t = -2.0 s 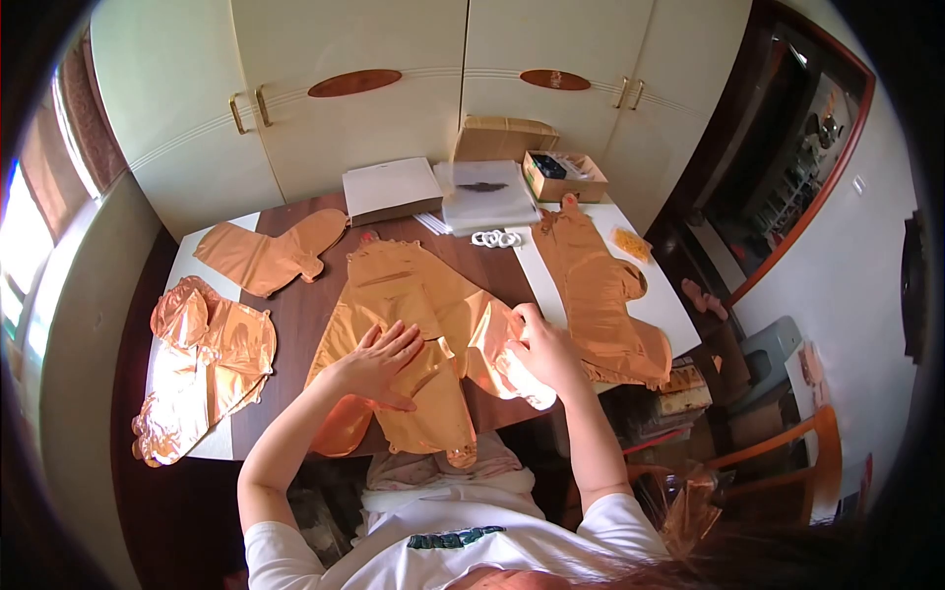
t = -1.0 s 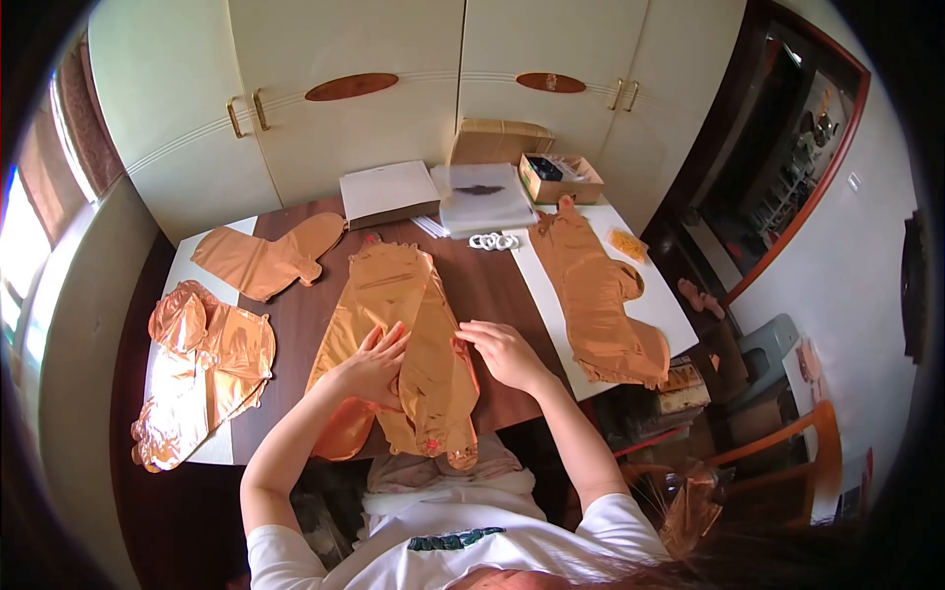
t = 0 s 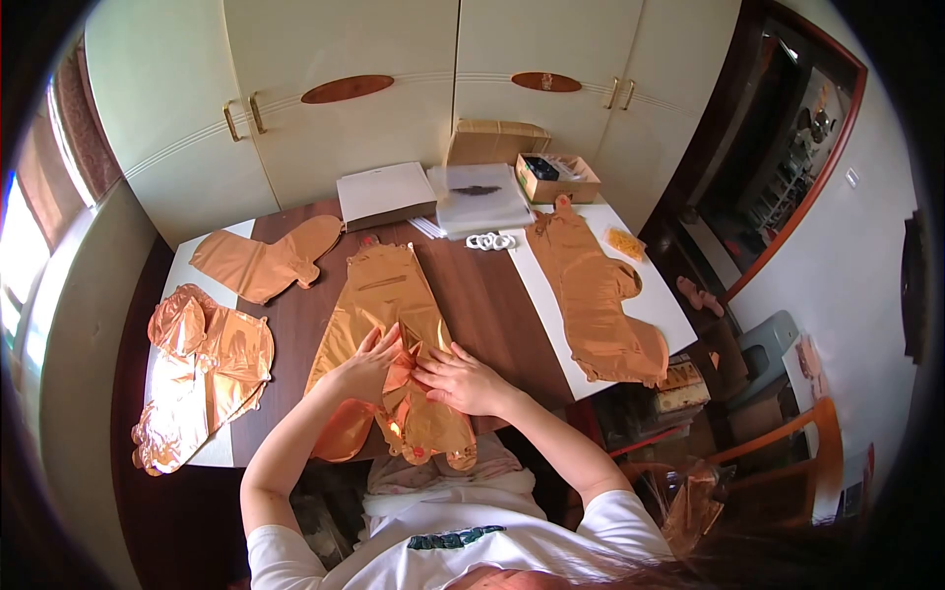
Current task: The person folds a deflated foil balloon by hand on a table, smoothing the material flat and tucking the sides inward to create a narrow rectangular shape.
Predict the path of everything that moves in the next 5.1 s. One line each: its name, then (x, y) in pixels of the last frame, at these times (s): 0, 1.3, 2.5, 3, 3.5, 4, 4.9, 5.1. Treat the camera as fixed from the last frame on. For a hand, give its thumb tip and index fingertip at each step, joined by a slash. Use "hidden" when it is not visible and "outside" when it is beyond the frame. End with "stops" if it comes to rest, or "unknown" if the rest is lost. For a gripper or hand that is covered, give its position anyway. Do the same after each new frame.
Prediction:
left hand: (379, 407)/(397, 357) (427, 280)/(413, 281) (442, 311)/(427, 262) (440, 337)/(442, 302) (442, 348)/(441, 302) unknown

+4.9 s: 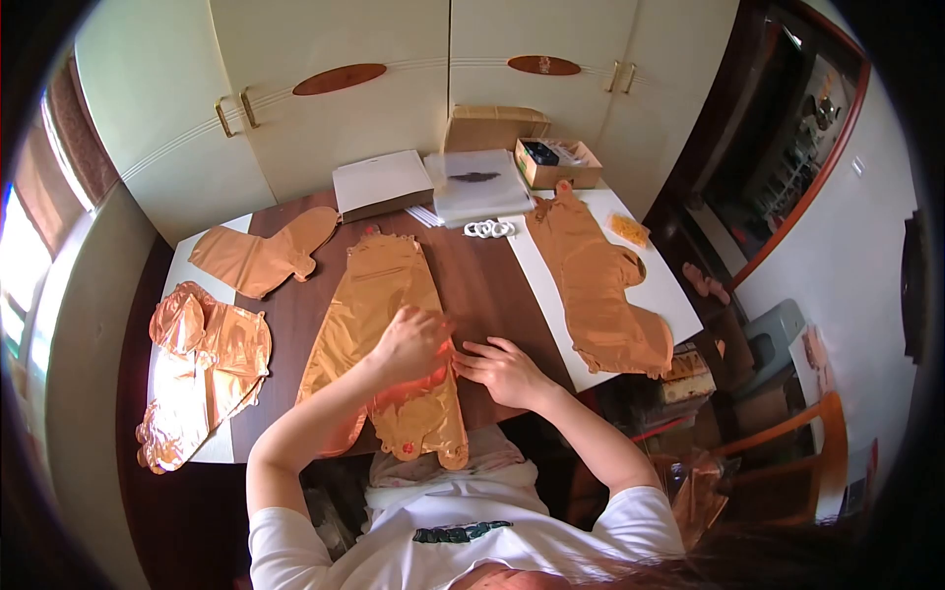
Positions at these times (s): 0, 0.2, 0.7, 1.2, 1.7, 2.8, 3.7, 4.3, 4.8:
left hand: (447, 352)/(449, 323) (440, 366)/(446, 352) (432, 315)/(430, 305) (442, 299)/(438, 280) (433, 285)/(427, 273) (441, 325)/(421, 251) (439, 309)/(417, 246) (377, 308)/(375, 281) (364, 380)/(356, 342)
right hand: (479, 374)/(458, 368) (480, 374)/(459, 368) (480, 375)/(457, 366) (481, 374)/(457, 365) (480, 375)/(456, 365) (472, 347)/(450, 342) (482, 373)/(460, 371) (471, 337)/(458, 329) (446, 311)/(443, 301)

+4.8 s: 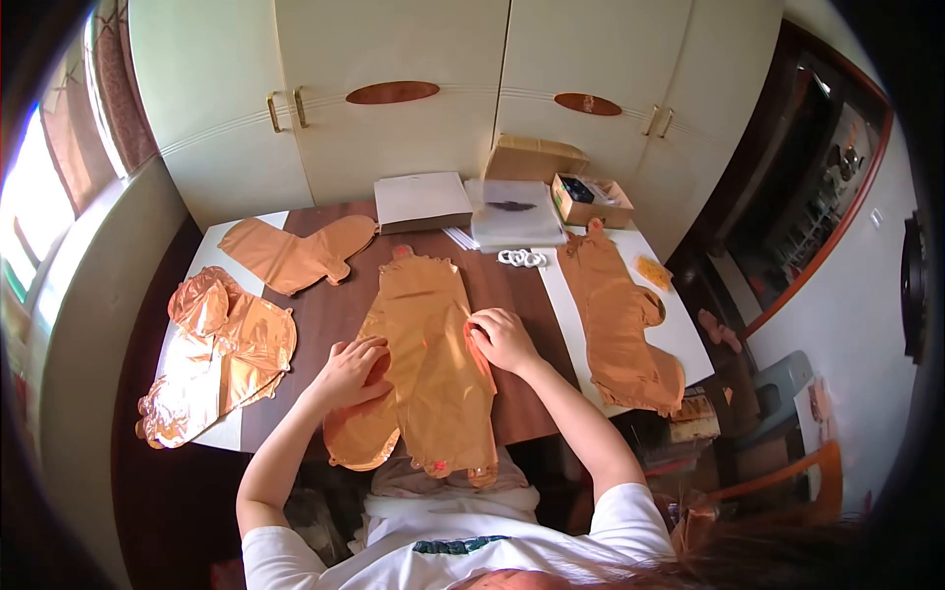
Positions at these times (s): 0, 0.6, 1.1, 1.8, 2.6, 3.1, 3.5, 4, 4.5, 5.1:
left hand: (387, 389)/(384, 350) (398, 385)/(396, 350) (399, 384)/(403, 345) (406, 375)/(403, 344) (421, 385)/(411, 347) (406, 386)/(397, 350) (408, 386)/(402, 348) (358, 419)/(336, 399) (336, 452)/(335, 444) (461, 449)/(453, 433)
right hand: (475, 332)/(473, 322) (472, 333)/(471, 311) (462, 345)/(470, 313) (460, 349)/(457, 318) (453, 354)/(458, 318) (439, 360)/(449, 322) (436, 369)/(449, 321) (435, 371)/(448, 322) (430, 377)/(444, 327) (439, 370)/(418, 346)

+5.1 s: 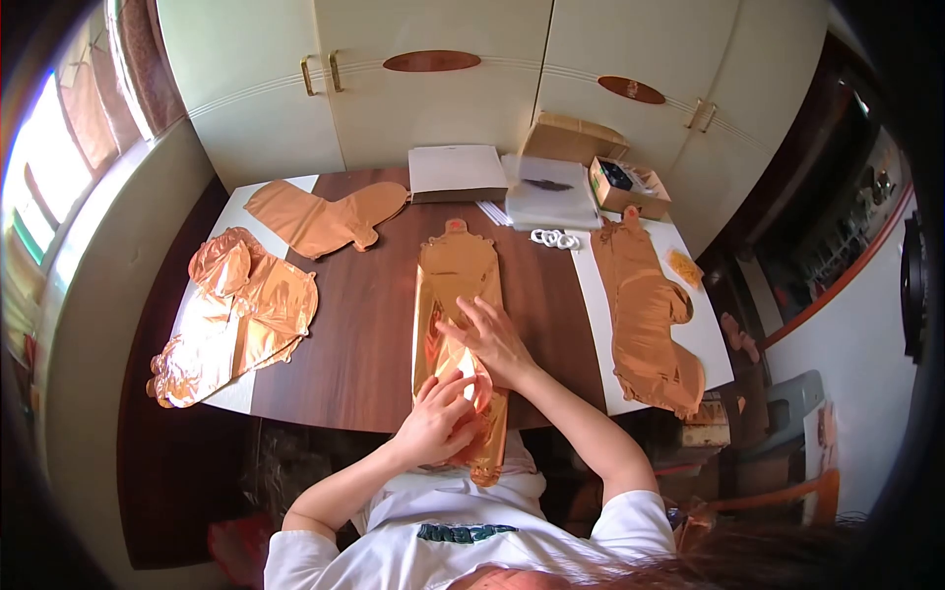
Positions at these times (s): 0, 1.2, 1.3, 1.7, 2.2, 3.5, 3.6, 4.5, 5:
left hand: (475, 430)/(469, 414) (431, 313)/(425, 266) (431, 310)/(424, 262) (432, 357)/(428, 300) (429, 391)/(432, 315) (431, 314)/(421, 255) (431, 316)/(420, 259) (427, 335)/(414, 268) (425, 335)/(414, 265)
right hand: (461, 347)/(442, 320) (465, 354)/(456, 348) (464, 355)/(456, 350) (465, 354)/(458, 348) (463, 355)/(458, 348) (464, 353)/(459, 349) (465, 354)/(460, 349) (494, 351)/(478, 346) (440, 399)/(418, 376)

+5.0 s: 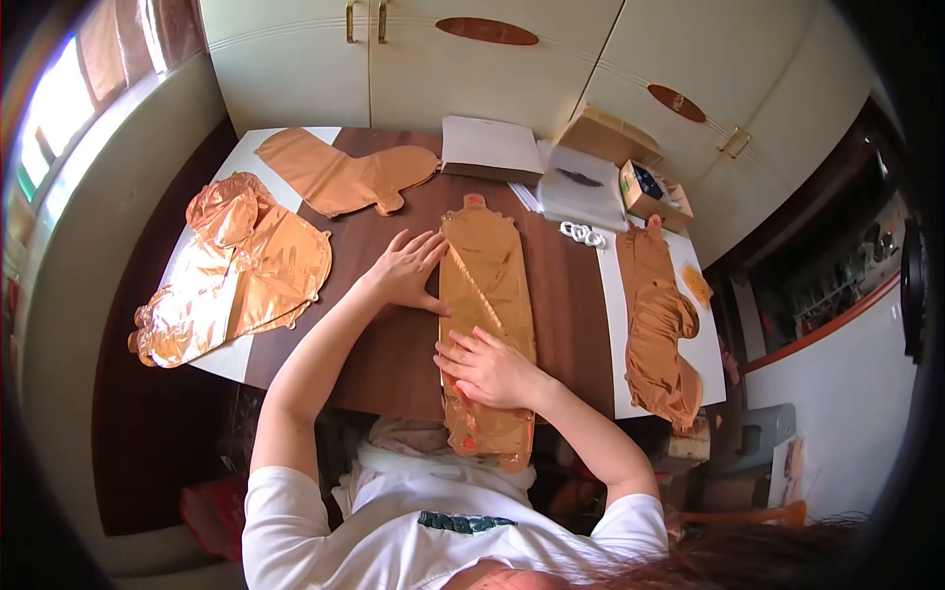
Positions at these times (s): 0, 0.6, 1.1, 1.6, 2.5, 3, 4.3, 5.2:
left hand: (446, 315)/(443, 239) (454, 279)/(441, 224) (471, 319)/(459, 260) unknown

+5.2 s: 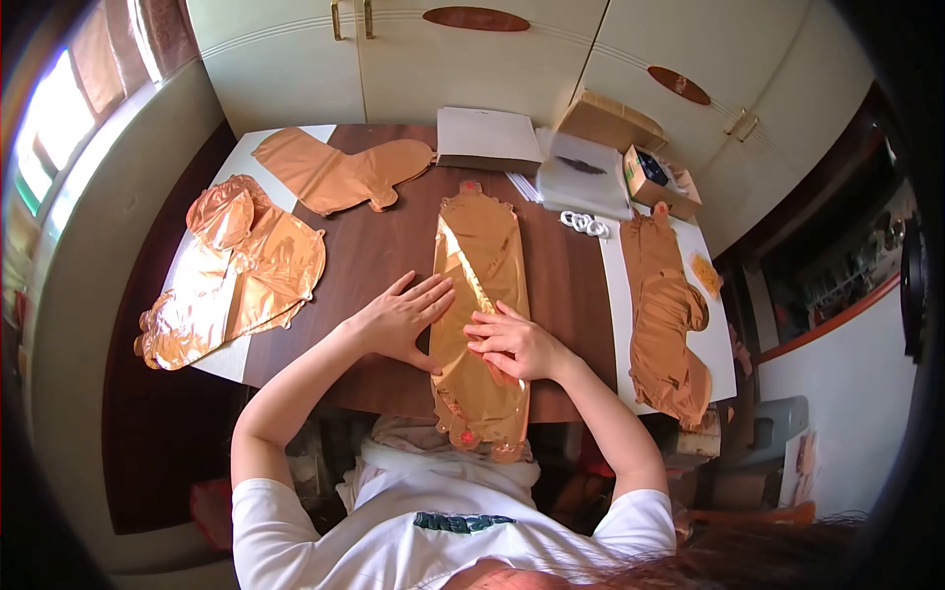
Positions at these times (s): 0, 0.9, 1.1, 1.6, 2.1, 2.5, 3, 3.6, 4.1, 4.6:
left hand: (436, 371)/(451, 290) (460, 282)/(440, 220) (460, 287)/(445, 226) (455, 307)/(451, 241) (453, 271)/(434, 209) (445, 337)/(454, 268) (434, 360)/(451, 272) (451, 340)/(453, 266) (454, 294)/(436, 225) (447, 295)/(435, 224)
right hand: (488, 357)/(475, 350) (487, 357)/(475, 350) (486, 356)/(475, 350) (486, 357)/(476, 350) (488, 357)/(479, 354) (486, 357)/(478, 350) (486, 360)/(479, 351) (487, 363)/(478, 350) (486, 365)/(476, 350) (449, 355)/(430, 333)

